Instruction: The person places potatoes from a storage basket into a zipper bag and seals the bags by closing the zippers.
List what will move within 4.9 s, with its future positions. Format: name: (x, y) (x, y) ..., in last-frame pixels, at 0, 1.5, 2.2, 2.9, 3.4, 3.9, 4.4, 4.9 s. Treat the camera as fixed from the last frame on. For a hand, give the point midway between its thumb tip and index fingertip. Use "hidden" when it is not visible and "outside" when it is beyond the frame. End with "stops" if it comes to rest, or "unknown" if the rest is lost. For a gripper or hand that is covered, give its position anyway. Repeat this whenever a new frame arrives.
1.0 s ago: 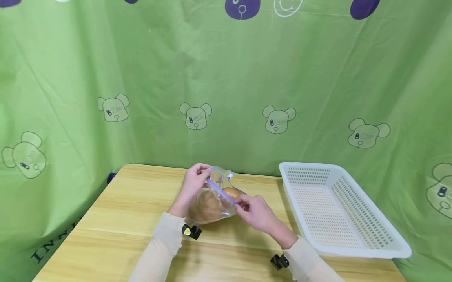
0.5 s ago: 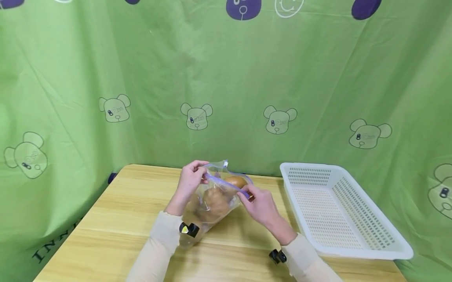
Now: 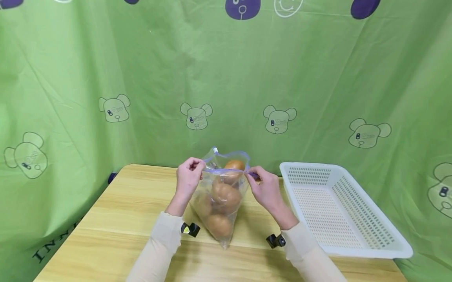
clear zipper bag of potatoes: (221, 198) (232, 188) (234, 196) stops
left hand: (216, 163) (209, 165) (208, 167) stops
right hand: (258, 173) (277, 166) (285, 163) (239, 164) (215, 168) (210, 170) (215, 171) (219, 170)

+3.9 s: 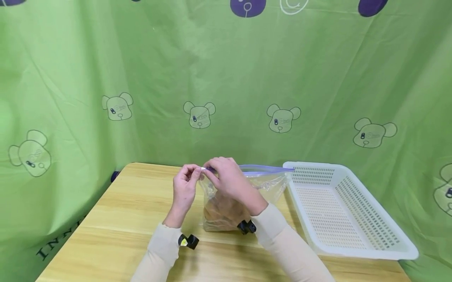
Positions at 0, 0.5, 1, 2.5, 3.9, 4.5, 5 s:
right hand: (214, 170) (219, 171) (224, 170) (245, 170) (276, 170) (293, 170) (301, 171)

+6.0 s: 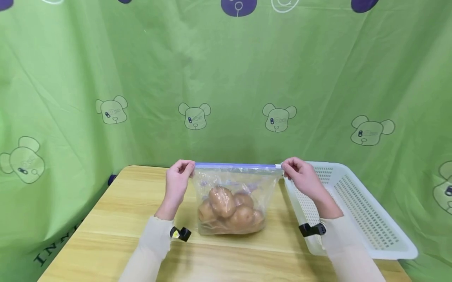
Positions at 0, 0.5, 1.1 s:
left hand: (206, 163) (213, 152) (214, 161)
right hand: (293, 166) (283, 155) (273, 161)

